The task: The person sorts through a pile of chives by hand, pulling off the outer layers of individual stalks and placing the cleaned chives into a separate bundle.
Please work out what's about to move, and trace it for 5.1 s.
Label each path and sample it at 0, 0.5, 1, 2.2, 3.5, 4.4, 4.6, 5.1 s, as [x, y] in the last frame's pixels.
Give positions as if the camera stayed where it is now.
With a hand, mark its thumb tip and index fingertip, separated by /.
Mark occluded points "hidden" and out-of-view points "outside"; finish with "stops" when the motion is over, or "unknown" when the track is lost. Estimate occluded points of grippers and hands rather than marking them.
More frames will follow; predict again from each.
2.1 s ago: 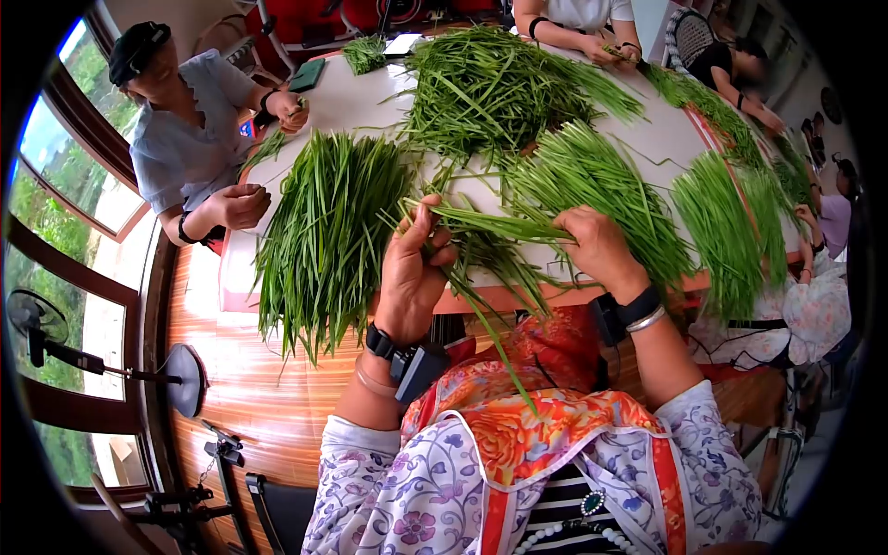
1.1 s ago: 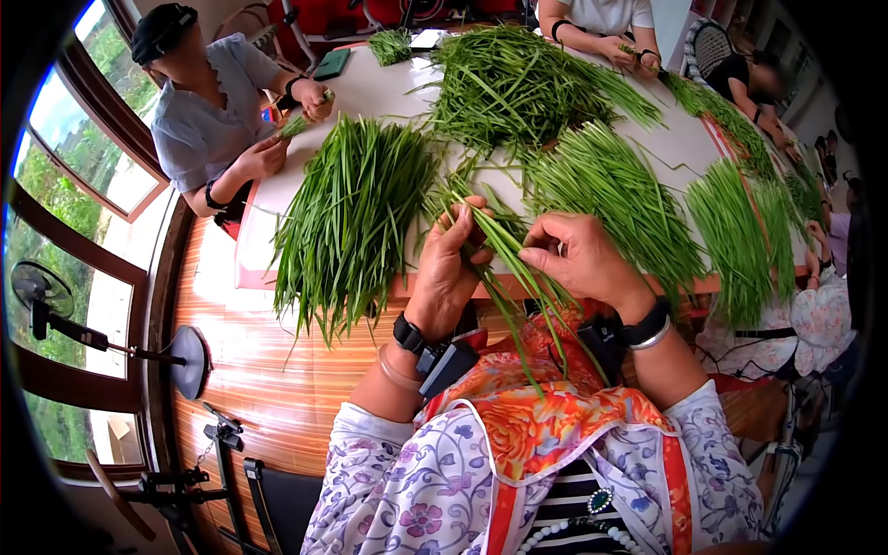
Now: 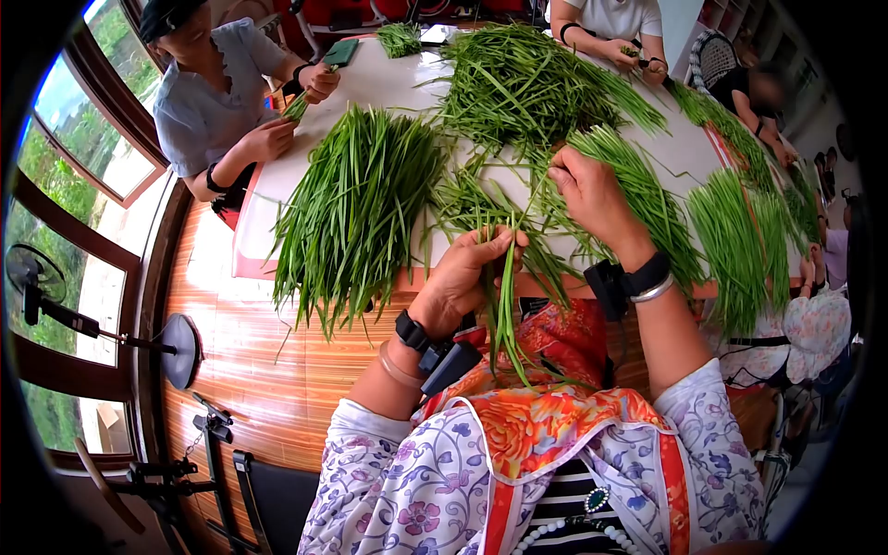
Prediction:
small bunch of chives: [499, 294] [458, 304] [460, 281] [545, 321] [514, 295] stops
left hand: [508, 232]/[521, 240] [466, 239]/[472, 252] [424, 205]/[437, 209] [549, 259]/[555, 266] [509, 228]/[509, 238] stops
right hand: [553, 169]/[559, 169] [551, 116]/[553, 123] [514, 193]/[518, 196] [540, 245]/[527, 233] [631, 202]/[628, 203] [589, 244]/[585, 222] [577, 252]/[570, 235] [582, 238]/[576, 225]

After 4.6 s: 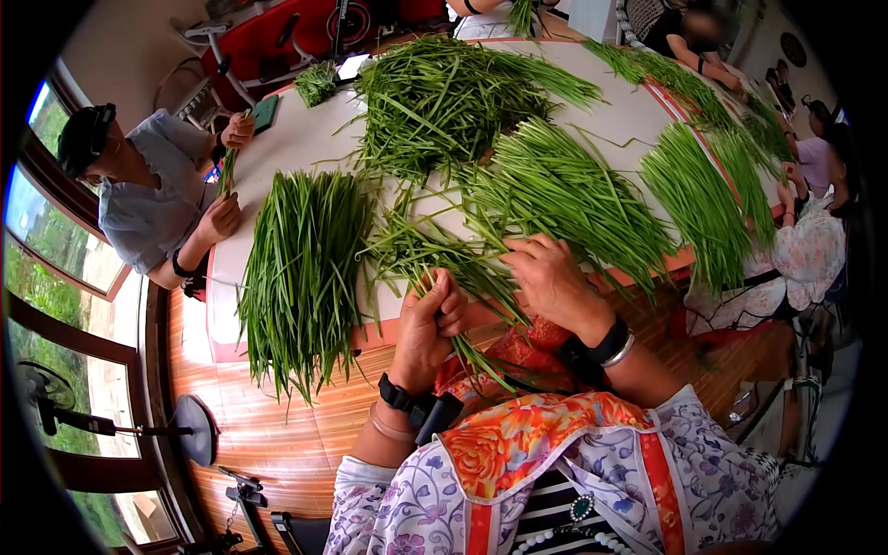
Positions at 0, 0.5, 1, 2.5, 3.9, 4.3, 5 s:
right hand: [522, 270]/[510, 254] [523, 254]/[513, 242] [524, 249]/[516, 242] [497, 268]/[497, 258] [517, 212]/[516, 205] [501, 210]/[504, 198] [538, 150]/[535, 153]

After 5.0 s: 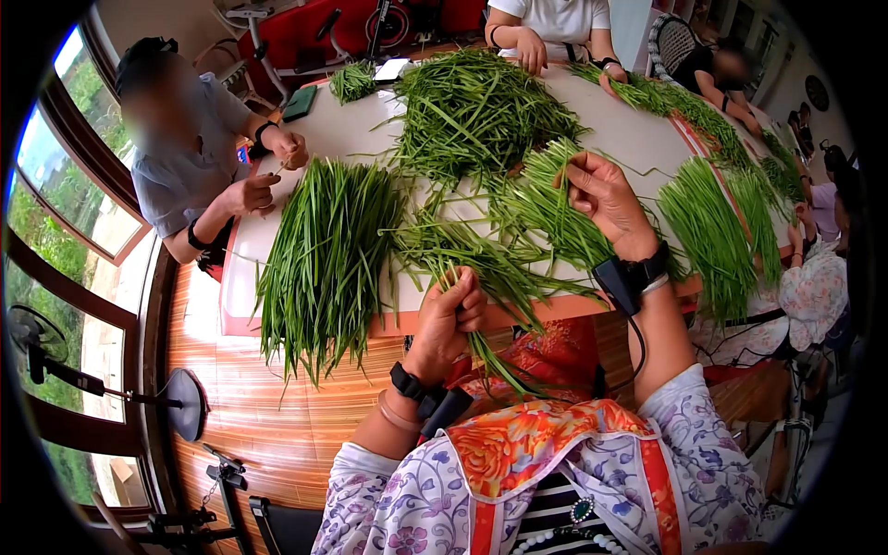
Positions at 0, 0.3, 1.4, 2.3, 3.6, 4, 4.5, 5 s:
small bunch of chives: [475, 334] [474, 335] [471, 332] [425, 336] [476, 319] stops
single chive stalk: [563, 197] [581, 186] [490, 297] [424, 314] hidden hidden hidden hidden
left hand: [466, 272]/[469, 282] [467, 272]/[468, 284] [481, 269]/[482, 277] [417, 279]/[424, 282] [455, 257]/[463, 261] stops
right hand: [569, 166]/[566, 169] [612, 134]/[600, 132] [502, 282]/[511, 278] [528, 181]/[528, 183] [537, 265]/[530, 247] [540, 220]/[540, 216] [545, 225]/[544, 222] [533, 214]/[537, 211]

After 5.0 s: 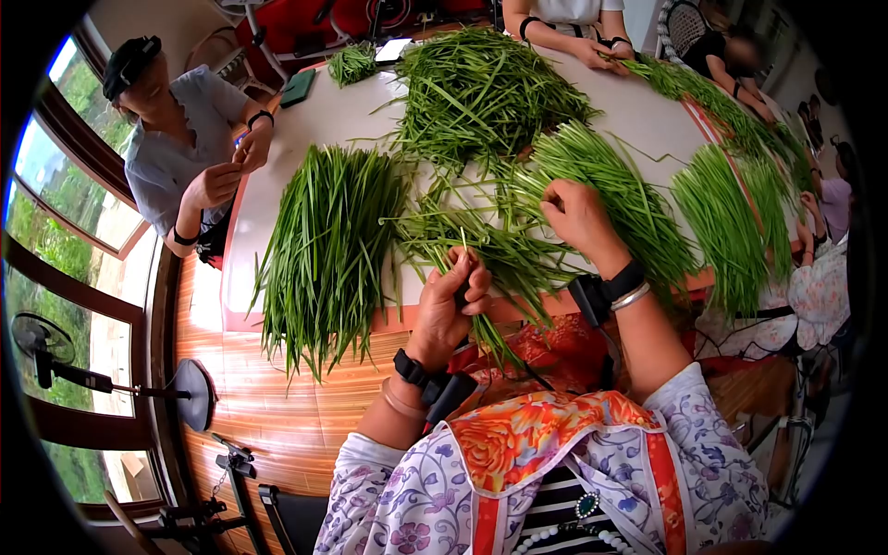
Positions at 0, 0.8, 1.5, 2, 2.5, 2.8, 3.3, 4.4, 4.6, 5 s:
small bunch of chives: [480, 319] [498, 305] [456, 313] [478, 311] [406, 329] [461, 328] [501, 310] [404, 320] [428, 319] [482, 322]
left hand: [461, 254]/[468, 259] [499, 240]/[500, 233] [400, 250]/[413, 248] [425, 252]/[451, 252] [317, 280]/[349, 275] [431, 248]/[456, 252] [496, 245]/[506, 237] [323, 266]/[337, 259] [378, 270]/[390, 271] [456, 251]/[472, 261]
right hand: [543, 203]/[548, 199] [529, 242]/[527, 232] [564, 225]/[565, 217] [583, 212]/[582, 204] [566, 324]/[550, 314] [564, 212]/[573, 209] [554, 238]/[562, 231] [557, 280]/[552, 266] [572, 251]/[575, 242] [558, 225]/[567, 221]

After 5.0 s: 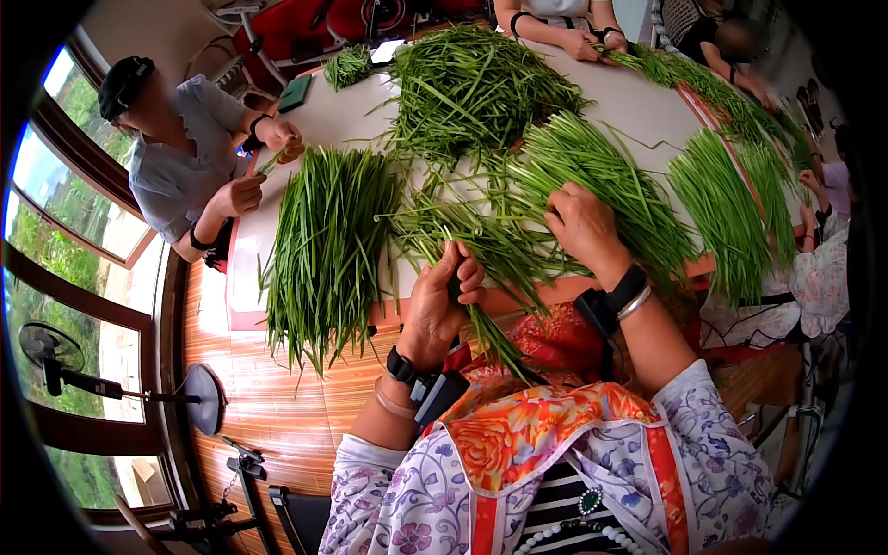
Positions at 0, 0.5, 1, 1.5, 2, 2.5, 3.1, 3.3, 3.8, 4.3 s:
small bunch of chives: [475, 311] [477, 308] [481, 298] [449, 299] [456, 305] [463, 309] [432, 313] [430, 312] [442, 297] [440, 295]
left hand: [447, 242]/[462, 251] [464, 245]/[476, 248] [485, 242]/[485, 239] [429, 237]/[436, 231] [451, 251]/[456, 241] [473, 259]/[474, 257] [413, 259]/[422, 250] [400, 254]/[408, 248] [412, 235]/[419, 235] [403, 236]/[411, 234]
right hand: [550, 214]/[559, 210] [562, 206]/[562, 202] [525, 251]/[520, 237] [567, 257]/[555, 208] [553, 248]/[519, 191] [492, 238]/[495, 233] [497, 171]/[491, 158] [495, 216]/[498, 209] [502, 266]/[490, 250] [544, 232]/[544, 231]

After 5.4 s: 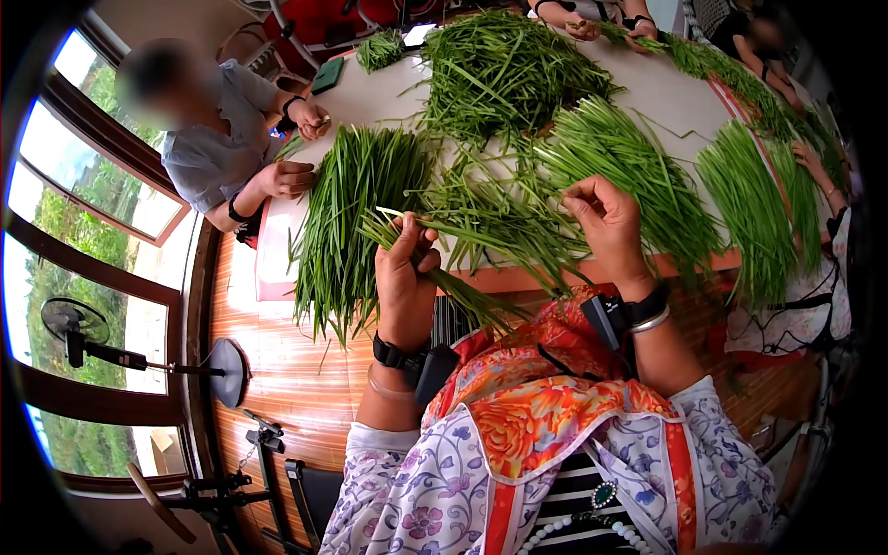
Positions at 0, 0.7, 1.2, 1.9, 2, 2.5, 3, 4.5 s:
small bunch of chives: [440, 277] [430, 271] [440, 269] [445, 278] [441, 282] [436, 297] [425, 291] [502, 270]
left hand: [407, 220]/[415, 221] [387, 216]/[399, 214] [403, 209]/[410, 207] [422, 216]/[437, 219] [426, 218]/[443, 221] [467, 259]/[476, 262] [435, 244]/[451, 248] [500, 205]/[515, 199]
right hand: [569, 198]/[568, 195] [557, 213]/[560, 207] [522, 252]/[527, 244] [524, 254]/[527, 249] [528, 245]/[532, 243] [555, 172]/[558, 175] [505, 188]/[512, 182] [574, 187]/[579, 173]

